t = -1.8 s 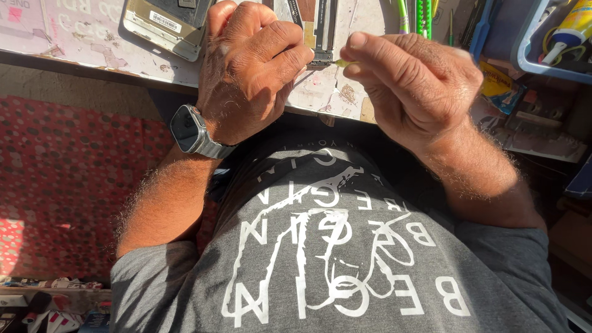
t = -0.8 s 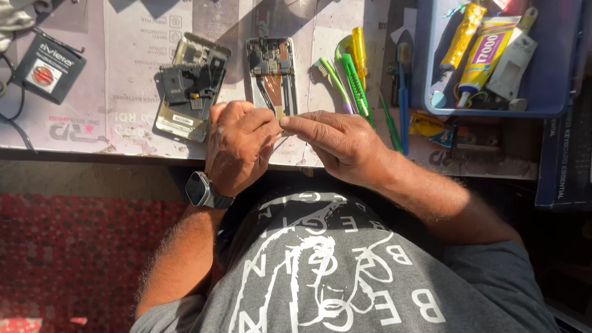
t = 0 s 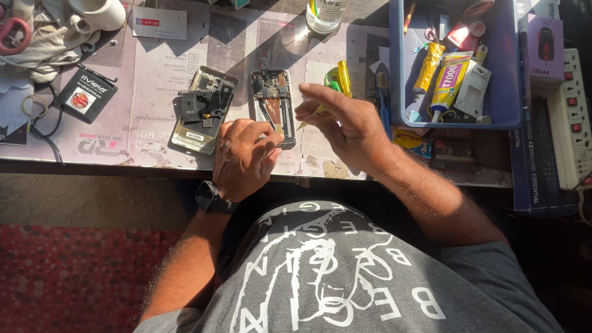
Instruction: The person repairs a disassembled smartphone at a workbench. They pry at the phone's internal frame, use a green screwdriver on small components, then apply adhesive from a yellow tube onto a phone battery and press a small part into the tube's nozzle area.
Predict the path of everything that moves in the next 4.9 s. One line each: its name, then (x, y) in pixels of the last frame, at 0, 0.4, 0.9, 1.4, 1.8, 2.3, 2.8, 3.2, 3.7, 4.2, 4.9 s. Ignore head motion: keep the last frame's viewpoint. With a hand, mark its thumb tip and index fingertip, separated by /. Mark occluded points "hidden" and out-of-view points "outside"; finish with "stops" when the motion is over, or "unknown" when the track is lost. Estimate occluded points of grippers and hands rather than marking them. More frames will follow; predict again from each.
green precision screwdriver: (316, 113) (303, 119) (248, 139) (216, 100) (195, 104) (250, 65) (292, 68) (292, 75) (311, 85) (296, 94) (294, 97)
left hand: (278, 150)/(278, 138) (261, 147)/(243, 161) (221, 150)/(205, 171) (149, 113)/(148, 135) (150, 109)/(149, 133) (200, 125)/(190, 120) (244, 118)/(259, 116) (246, 116)/(258, 115) (257, 124)/(256, 121) (265, 124)/(254, 119) (269, 124)/(254, 119)
right hand: (310, 121)/(304, 89) (287, 127)/(283, 99) (234, 144)/(208, 115) (220, 107)/(210, 80) (197, 108)/(183, 82) (251, 62)/(257, 24) (297, 57)/(308, 29) (299, 64)/(310, 35) (317, 82)/(331, 46) (301, 100)/(309, 59) (296, 103)/(306, 67)

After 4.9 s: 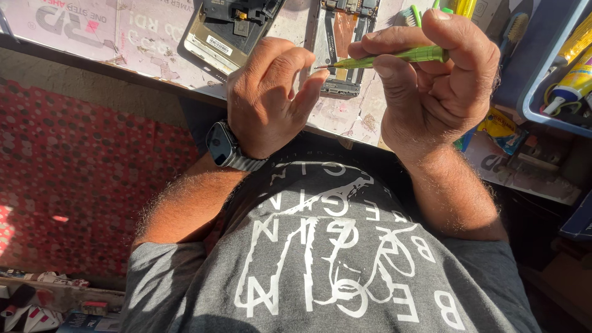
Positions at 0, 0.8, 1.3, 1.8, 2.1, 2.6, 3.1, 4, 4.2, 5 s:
green precision screwdriver: (388, 59) (354, 84) (345, 81) (364, 85) (387, 93) (408, 92) (372, 94) (355, 86) stops
left hand: (325, 71)/(308, 59) (304, 94)/(295, 79) (302, 91)/(294, 78) (305, 86)/(295, 76) (306, 92)/(303, 74) (307, 87)/(315, 80) (302, 88)/(311, 67) (304, 85)/(312, 68) (302, 87)/(313, 69) (299, 84)/(309, 66)
right hand: (384, 64)/(437, 22) (352, 94)/(367, 53) (342, 91)/(356, 52) (364, 98)/(388, 57) (388, 107)/(412, 66) (408, 104)/(443, 68) (373, 105)/(395, 66) (352, 92)/(367, 58) stops

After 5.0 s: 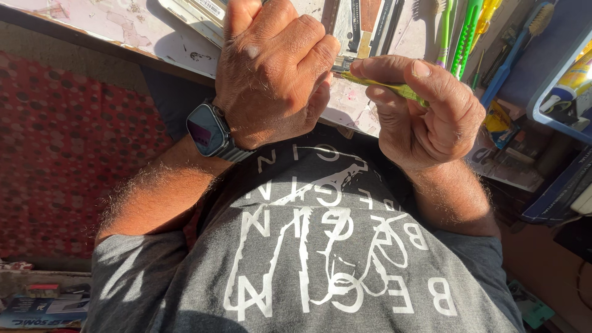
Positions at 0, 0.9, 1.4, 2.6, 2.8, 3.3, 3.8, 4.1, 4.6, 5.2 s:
green precision screwdriver: (387, 86) (389, 86) (399, 80) (414, 83) (412, 82) (412, 83) (395, 85) (393, 85) (387, 86) (350, 79)
left hand: (309, 67)/(324, 47) (313, 70)/(325, 52) (312, 67)/(326, 49) (331, 78)/(323, 71) (331, 78)/(322, 71) (324, 75)/(330, 45) (315, 74)/(328, 47) (315, 73)/(328, 46) (315, 70)/(328, 49) (319, 69)/(332, 51)
right hand: (375, 89)/(415, 61) (381, 94)/(425, 63) (396, 87)/(443, 52) (417, 88)/(478, 52) (413, 89)/(475, 53) (411, 91)/(466, 61) (387, 95)/(431, 64) (385, 95)/(428, 61) (371, 88)/(409, 62) (359, 86)/(372, 70)

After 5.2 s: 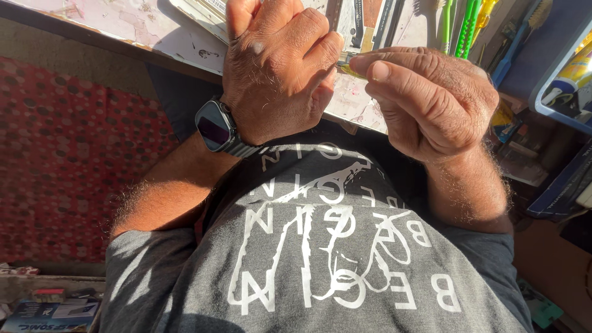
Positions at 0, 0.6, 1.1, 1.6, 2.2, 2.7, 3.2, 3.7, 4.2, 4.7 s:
green precision screwdriver: (350, 68) (353, 73) (356, 77) (358, 76) (358, 75) (355, 72) (356, 74) (357, 76) (357, 79) (358, 82)
left hand: (319, 63)/(332, 44) (320, 67)/(332, 48) (326, 69)/(331, 46) (319, 68)/(331, 47) (312, 70)/(334, 49) (316, 69)/(337, 50) (318, 72)/(336, 50) (315, 73)/(336, 59) (333, 78)/(337, 60) (335, 79)/(331, 59)
right hand: (359, 76)/(372, 57) (363, 85)/(366, 69) (353, 101)/(364, 78) (356, 82)/(366, 65) (355, 92)/(368, 69) (351, 86)/(370, 51) (350, 96)/(368, 66) (351, 97)/(367, 59) (362, 95)/(372, 69) (352, 92)/(369, 67)

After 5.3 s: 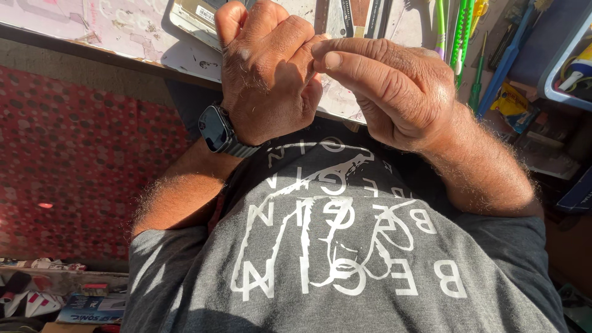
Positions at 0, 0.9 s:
left hand: (310, 65)/(315, 53) (311, 53)/(322, 40)
right hand: (345, 70)/(334, 52) (334, 70)/(345, 32)

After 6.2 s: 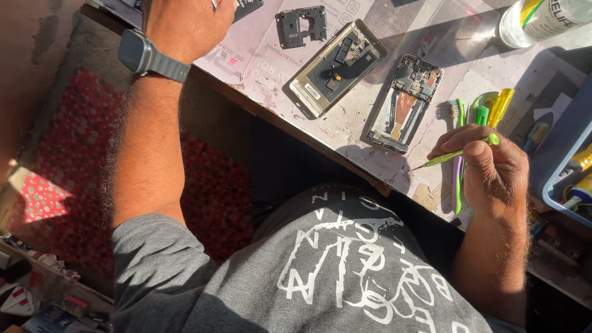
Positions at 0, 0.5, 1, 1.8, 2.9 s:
green precision screwdriver: (455, 154) (460, 161) (433, 165) stops
black Riviera phone battery: hidden hidden hidden (369, 109) (329, 124)
right hand: (476, 147)/(451, 152) (433, 161)/(448, 160) (409, 150)/(436, 127) (352, 154)/(365, 137) (499, 192)/(522, 188)

